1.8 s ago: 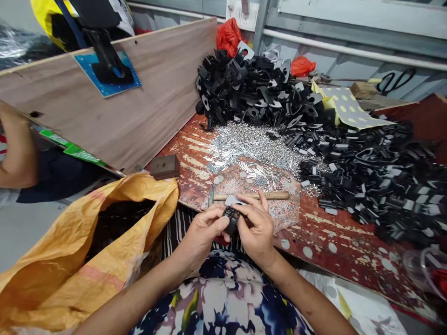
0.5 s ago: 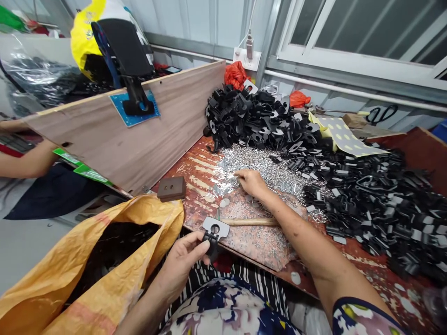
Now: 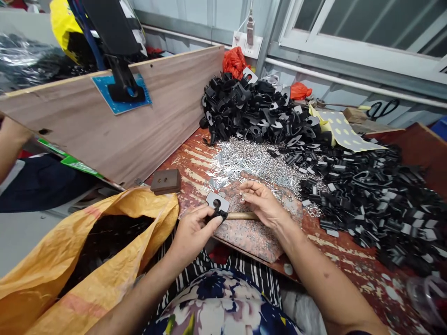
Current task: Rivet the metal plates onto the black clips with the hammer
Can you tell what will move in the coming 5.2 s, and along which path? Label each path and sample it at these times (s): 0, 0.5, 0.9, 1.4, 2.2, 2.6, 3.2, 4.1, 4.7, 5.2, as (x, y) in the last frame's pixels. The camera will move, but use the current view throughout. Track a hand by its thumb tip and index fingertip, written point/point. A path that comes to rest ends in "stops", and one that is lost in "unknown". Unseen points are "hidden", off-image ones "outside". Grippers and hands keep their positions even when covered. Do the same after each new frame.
black clip with metal plate: (218, 206) (214, 214) (205, 217) (220, 237) (196, 223) (199, 219) (208, 213) (201, 228) (200, 231) (195, 248)
left hand: (221, 218)/(218, 226) (216, 228)/(211, 237) (207, 230)/(202, 240) (222, 255)/(218, 265) (188, 229)/(186, 236) (185, 215)/(192, 223) (197, 212)/(202, 217) (196, 217)/(202, 221) (200, 221)/(201, 227) (181, 247)/(190, 247)
right hand: (241, 196)/(240, 188) (249, 199)/(236, 197) (244, 204)/(244, 207) (225, 263)/(225, 244) (219, 175)/(218, 176) (236, 172)/(229, 172) (229, 198)/(219, 192) (213, 220)/(206, 223) (206, 231)/(201, 239) (236, 221)/(229, 216)

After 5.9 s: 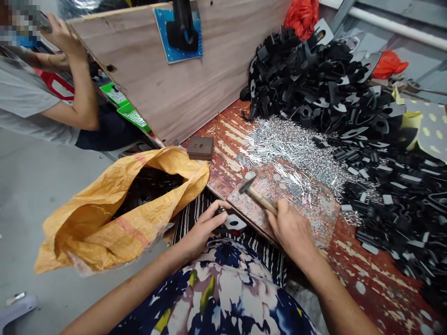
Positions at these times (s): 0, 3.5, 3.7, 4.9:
wooden-handled hammer: (269, 207) (293, 204) stops
yellow woven sack: (122, 209) hidden (214, 155) (214, 155)
right hand: (268, 210)/(272, 212) (191, 207)/(177, 202) (157, 211)/(132, 211) (296, 150)/(293, 144)

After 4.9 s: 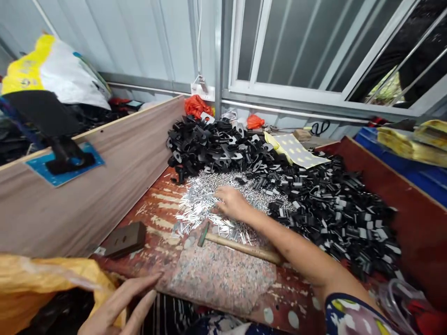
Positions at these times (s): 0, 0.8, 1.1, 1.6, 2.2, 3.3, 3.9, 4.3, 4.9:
black clip with metal plate: hidden hidden hidden (242, 181) (241, 175) (230, 261) (236, 260) (253, 253) (252, 256)
right hand: (217, 201)/(213, 196) (243, 184)/(238, 179) (254, 177)/(254, 173) (257, 181)/(257, 180) (243, 177)/(244, 168) (289, 208)/(284, 205) (273, 248)/(263, 243) (264, 242)/(257, 240) (257, 256)/(249, 253)

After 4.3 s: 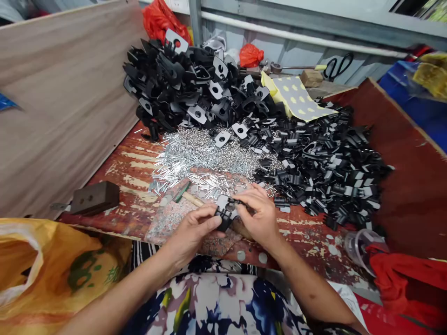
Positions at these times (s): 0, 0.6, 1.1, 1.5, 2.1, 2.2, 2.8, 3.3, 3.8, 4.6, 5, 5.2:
black clip with metal plate: (226, 212) (224, 214) (222, 215) (219, 215) (225, 208) (227, 207) (217, 209) (209, 208) (197, 213) (193, 216) (193, 215) (191, 222)
left hand: (225, 219)/(225, 219) (223, 221)/(223, 226) (222, 222)/(223, 226) (220, 218)/(220, 222) (227, 214)/(225, 218) (230, 211)/(226, 219) (215, 214)/(209, 223) (196, 202)/(204, 210) (192, 204)/(199, 213) (188, 207)/(197, 211) (188, 210)/(194, 216) (190, 213)/(192, 223)
right hand: (240, 201)/(232, 200) (231, 214)/(221, 212) (229, 216)/(221, 213) (225, 222)/(216, 214) (246, 192)/(243, 194) (237, 201)/(237, 205) (242, 187)/(240, 192) (232, 197)/(225, 193) (202, 215)/(194, 213) (204, 213)/(192, 221) (194, 226)/(181, 231) (191, 229)/(177, 233)

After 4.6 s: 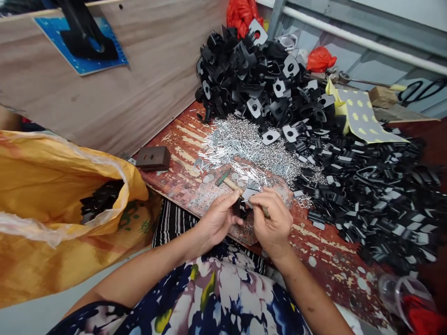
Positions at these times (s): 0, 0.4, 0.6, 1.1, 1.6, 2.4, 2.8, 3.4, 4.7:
wooden-handled hammer: (235, 186) (235, 186) (235, 186) (241, 194) (244, 201) (210, 214) (221, 202) (254, 187) (254, 187)
black clip with metal plate: (246, 201) (243, 200) (239, 205) (194, 234) (183, 214) (183, 218) (183, 213) hidden hidden
black clip with metal plate: (270, 137) (270, 137) (270, 137) (270, 137) (270, 137) (270, 137) (270, 137) (265, 135) (253, 223)
left hand: (241, 192)/(244, 197) (239, 194)/(238, 201) (239, 197)/(235, 207) (191, 222)/(193, 218) (183, 199)/(187, 209) (179, 199)/(179, 214) (181, 203)/(183, 212) (189, 216)/(192, 212) (248, 230)/(237, 241)
right hand: (257, 201)/(248, 204) (242, 210)/(232, 211) (238, 212)/(227, 211) (239, 215)/(238, 206) (254, 214)/(254, 200) (230, 228)/(221, 209) (242, 215)/(230, 198) (266, 138)/(267, 131) (312, 168)/(308, 165)

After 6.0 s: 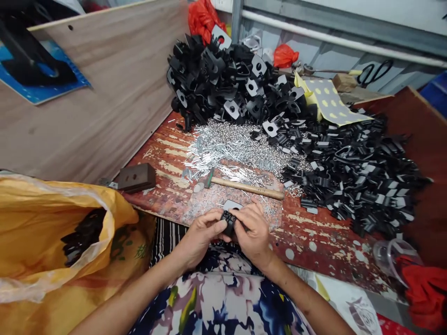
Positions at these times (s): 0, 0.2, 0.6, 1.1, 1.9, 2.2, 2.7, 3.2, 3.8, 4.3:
black clip with metal plate: (230, 217) (225, 220) (221, 200) (213, 207) (205, 213) (195, 213) (189, 214) (187, 218) (182, 224) (174, 226)
left hand: (229, 223)/(231, 226) (224, 221)/(227, 226) (220, 209)/(221, 211) (212, 214)/(210, 218) (211, 225)/(201, 238) (191, 222)/(185, 231) (174, 210)/(182, 217) (185, 210)/(189, 216) (183, 229)/(179, 219) (169, 216)/(180, 218)
right hand: (237, 217)/(224, 213) (230, 222)/(221, 220) (250, 207)/(237, 202) (261, 173)/(258, 174) (223, 202)/(223, 207) (208, 185)/(211, 193) (219, 196)/(211, 194) (194, 216)/(189, 223) (202, 218)/(196, 223) (241, 191)/(246, 189)

